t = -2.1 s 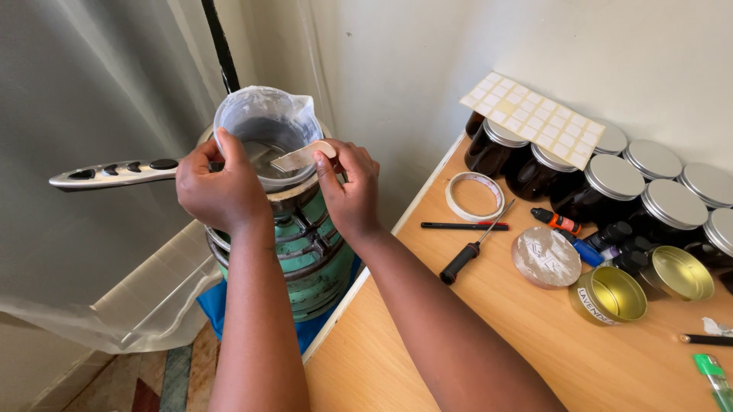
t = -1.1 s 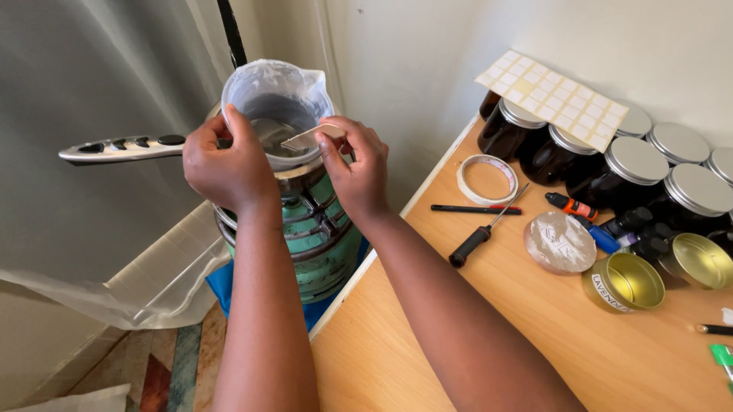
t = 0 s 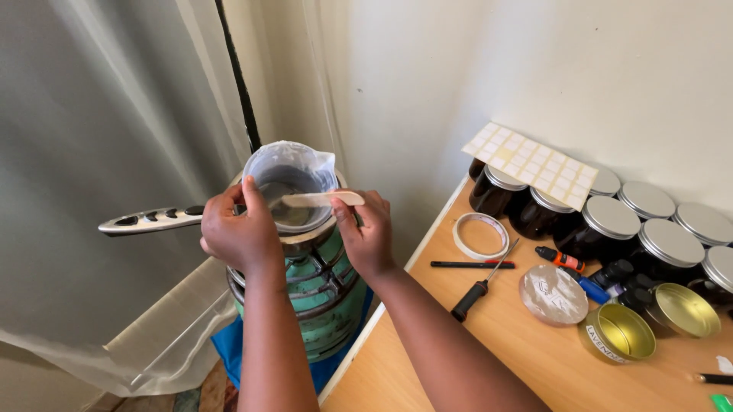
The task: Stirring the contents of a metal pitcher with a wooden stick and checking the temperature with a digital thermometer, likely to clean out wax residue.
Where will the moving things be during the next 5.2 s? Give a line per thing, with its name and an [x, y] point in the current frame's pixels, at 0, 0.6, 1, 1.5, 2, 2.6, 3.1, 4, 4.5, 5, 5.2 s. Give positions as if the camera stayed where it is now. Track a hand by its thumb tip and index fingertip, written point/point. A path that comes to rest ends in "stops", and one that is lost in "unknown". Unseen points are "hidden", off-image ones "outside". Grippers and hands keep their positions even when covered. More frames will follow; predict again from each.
translucent plastic measuring jug: [289, 185] [287, 186] [287, 187] [285, 185] [288, 187] [292, 187] [292, 185] [270, 181] [270, 182] [278, 186] [281, 187]
flat wooden stirring stick: [323, 199] [321, 198] [332, 193] [325, 201] [375, 207] outside outside outside stops
left hand: [250, 181]/[246, 189] [241, 187]/[242, 196] [242, 185]/[241, 193] [241, 185]/[240, 192] [243, 187]/[242, 191] [244, 186]/[252, 193] [244, 182]/[244, 189] [224, 188]/[224, 201] [221, 185]/[227, 205] [233, 182]/[235, 190] [236, 183]/[238, 192]
right hand: [334, 201]/[331, 200] [328, 204]/[322, 197] [348, 196]/[347, 202] [336, 212]/[340, 213] [398, 224]/[388, 225] outside unknown

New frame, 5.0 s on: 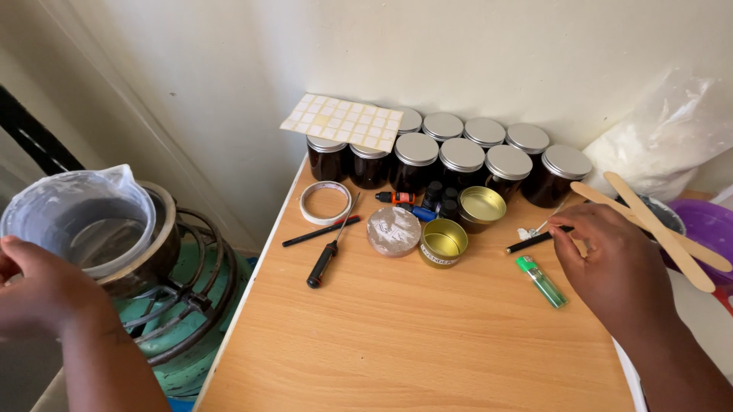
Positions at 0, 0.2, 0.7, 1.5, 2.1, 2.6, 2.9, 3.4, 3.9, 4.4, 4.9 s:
translucent plastic measuring jug: [79, 227] [78, 227] [79, 225] [74, 224] [74, 228] [83, 230] [80, 229] [79, 228] [75, 230] [66, 235] [82, 236]
black digital probe thermometer: [330, 252] [330, 252] [330, 252] [286, 248] [209, 153] [192, 179] [189, 179] [144, 205] [140, 211] [129, 216] [130, 214]
left hand: [2, 242]/[14, 250] [1, 243]/[13, 252] [1, 244]/[21, 251] outside/[16, 258] [3, 248]/[12, 259] [12, 246]/[17, 257] [13, 247]/[17, 257] [15, 243]/[15, 254] [8, 246]/[10, 255] outside [68, 315]/[35, 317]
right hand: [557, 233]/[553, 224] [543, 246]/[541, 237] [372, 242]/[367, 240] [304, 246]/[281, 247] [212, 142]/[240, 135] [199, 175]/[230, 148] [207, 170]/[227, 147] [152, 199]/[169, 170] [145, 201]/[157, 184] [133, 208]/[140, 189] [133, 209]/[140, 189]

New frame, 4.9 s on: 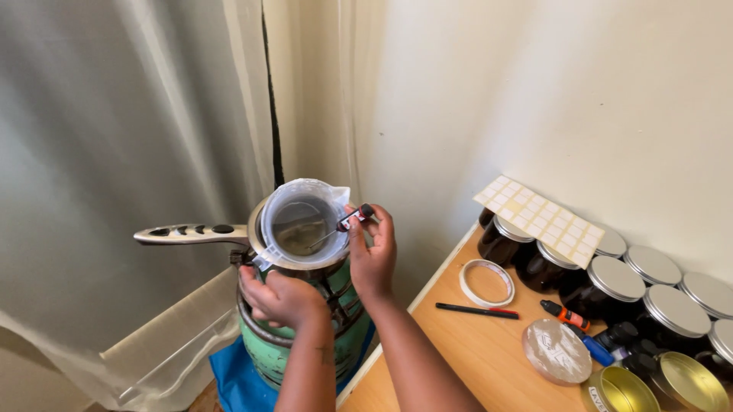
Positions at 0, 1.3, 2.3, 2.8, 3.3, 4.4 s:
left hand: [271, 278]/[250, 267] [267, 262]/[257, 243] [286, 266]/[267, 243] stops
right hand: [352, 221]/[363, 208] [358, 221]/[371, 208] [364, 222]/[376, 210] [364, 222]/[377, 209] [367, 220]/[384, 196] [368, 219]/[380, 202]

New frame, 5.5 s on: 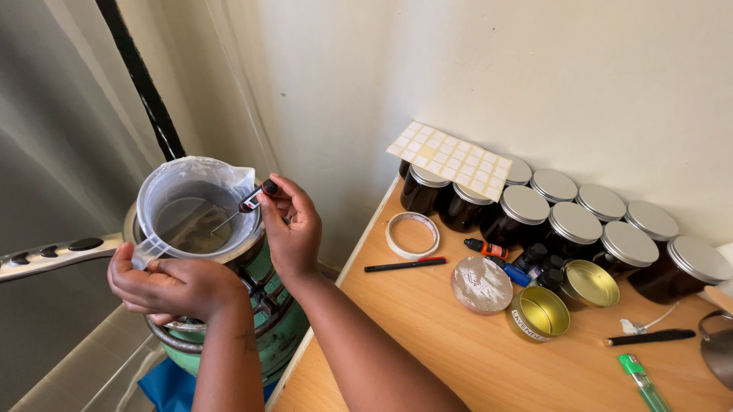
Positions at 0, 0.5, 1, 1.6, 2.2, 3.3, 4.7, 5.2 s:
left hand: [164, 272]/[135, 250] [167, 274]/[136, 250] [168, 274]/[137, 249] [154, 267]/[133, 248] [157, 269]/[135, 248] [156, 272]/[121, 253] [154, 265]/[126, 245] [155, 261]/[130, 240]

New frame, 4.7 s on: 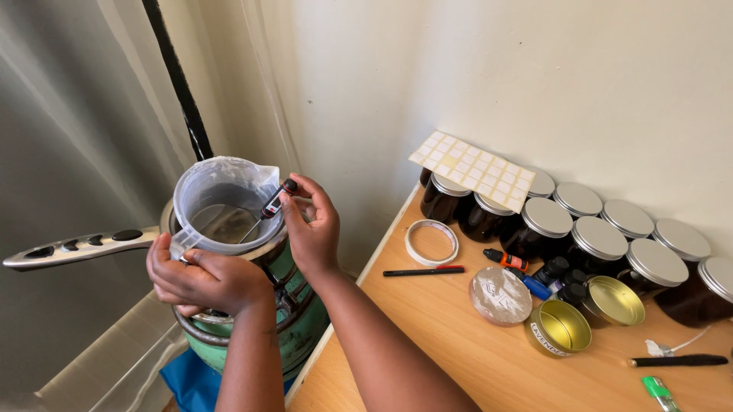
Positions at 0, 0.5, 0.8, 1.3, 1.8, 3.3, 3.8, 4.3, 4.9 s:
left hand: [189, 258]/[166, 237] [191, 254]/[170, 233] [192, 254]/[171, 237] [185, 252]/[165, 241] [188, 250]/[166, 238] [181, 287]/[173, 281] [176, 293]/[164, 278] [163, 278]/[161, 268] [174, 248]/[154, 233]

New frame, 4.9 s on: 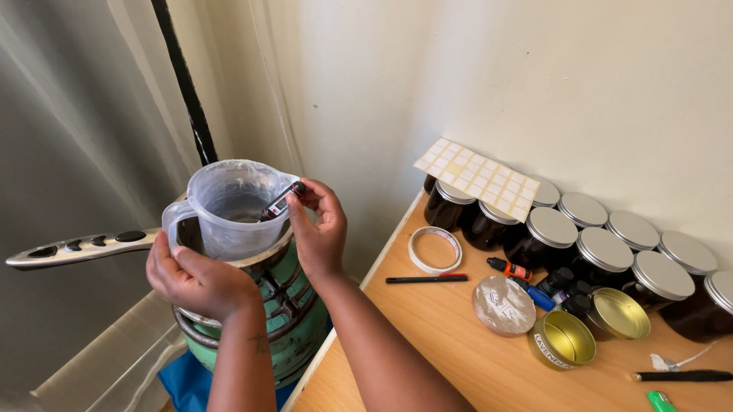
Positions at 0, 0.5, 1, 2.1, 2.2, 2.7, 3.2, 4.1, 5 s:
left hand: [177, 250]/[158, 234] [182, 235]/[173, 234] [182, 219]/[181, 215] [172, 241]/[171, 220] [163, 247]/[162, 225] [163, 265]/[158, 239] [148, 265]/[153, 242] [176, 243]/[172, 229] [196, 242]/[185, 215]

